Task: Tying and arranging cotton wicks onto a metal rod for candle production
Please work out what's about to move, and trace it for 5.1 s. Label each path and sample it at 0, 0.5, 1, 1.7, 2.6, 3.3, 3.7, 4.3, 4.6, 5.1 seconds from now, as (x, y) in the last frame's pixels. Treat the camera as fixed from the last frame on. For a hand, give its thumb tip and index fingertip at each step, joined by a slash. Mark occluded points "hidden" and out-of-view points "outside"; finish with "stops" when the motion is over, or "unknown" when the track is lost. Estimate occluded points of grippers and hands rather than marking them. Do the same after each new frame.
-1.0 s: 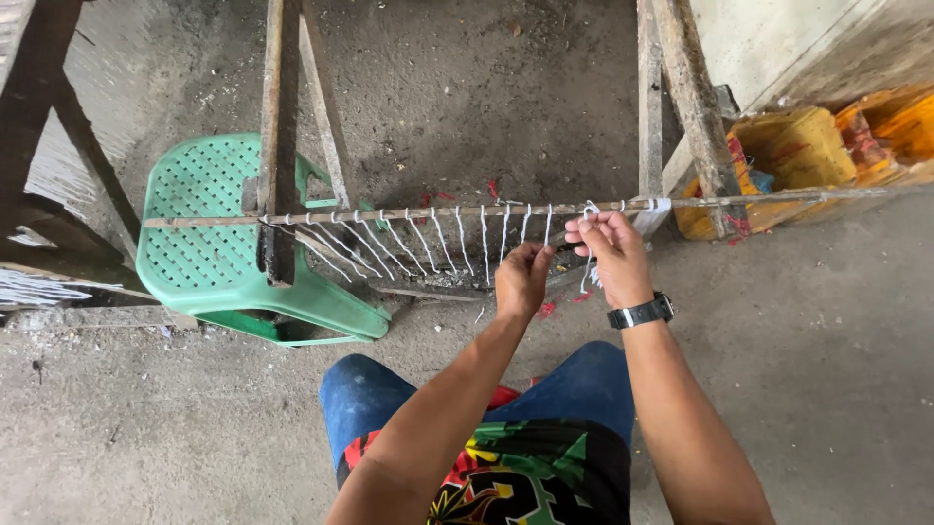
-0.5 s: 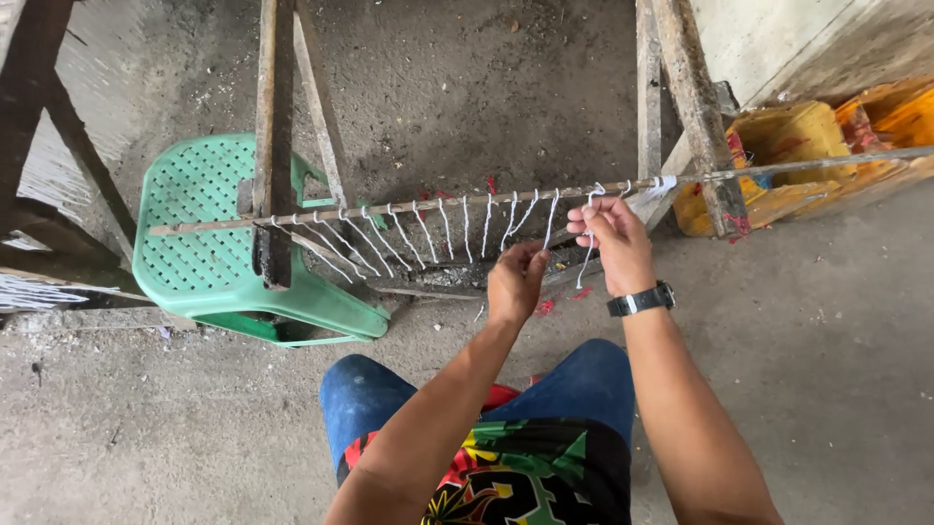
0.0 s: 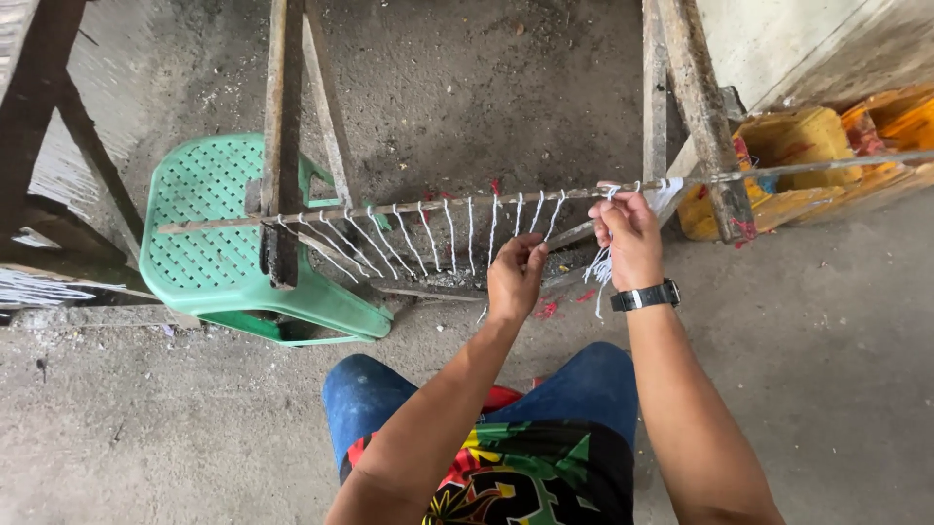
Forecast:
bunch of white cotton wicks: (651, 209) (644, 186) (632, 201) (632, 201) (632, 201) (632, 193) (639, 193) (639, 193) (630, 208) (635, 233)
white cotton wick: (607, 245) (608, 236) (608, 220) (569, 201) (573, 218) (565, 206) stops
white cotton wick: hidden hidden (612, 198) (612, 198) (612, 198) (598, 203) (567, 205) (569, 231) (578, 205) (578, 205)
left hand: (543, 246)/(539, 239) (545, 251)/(544, 247) (556, 230)/(532, 184) (551, 233)/(524, 176) stops
right hand: (604, 202)/(609, 199) (604, 187)/(606, 184) (601, 210)/(588, 202) (569, 210)/(552, 196) (561, 269)/(556, 262) (611, 191)/(616, 188) (584, 200)/(580, 200) (586, 225)/(583, 218) (646, 199)/(667, 182) (646, 200)/(662, 189)

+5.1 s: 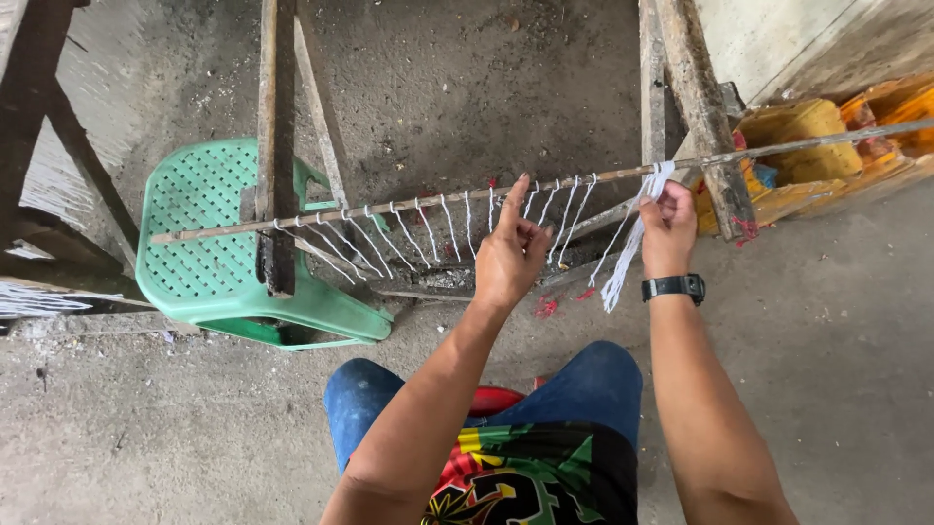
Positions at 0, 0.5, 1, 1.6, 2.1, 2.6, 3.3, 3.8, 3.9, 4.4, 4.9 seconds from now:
bunch of white cotton wicks: (635, 233) (628, 185) (622, 221) (639, 206) (624, 202) (624, 202) (624, 202) (632, 203) (628, 205) (647, 193) (635, 201)
right hand: (645, 199)/(661, 187) (635, 207)/(639, 189) (629, 199)/(634, 189) (621, 200)/(623, 195) (597, 202)/(598, 199) (598, 210)/(599, 208) (574, 275)/(578, 268) (637, 200)/(649, 183) (634, 193)/(642, 181) (626, 191)/(636, 186) (612, 195)/(615, 194)

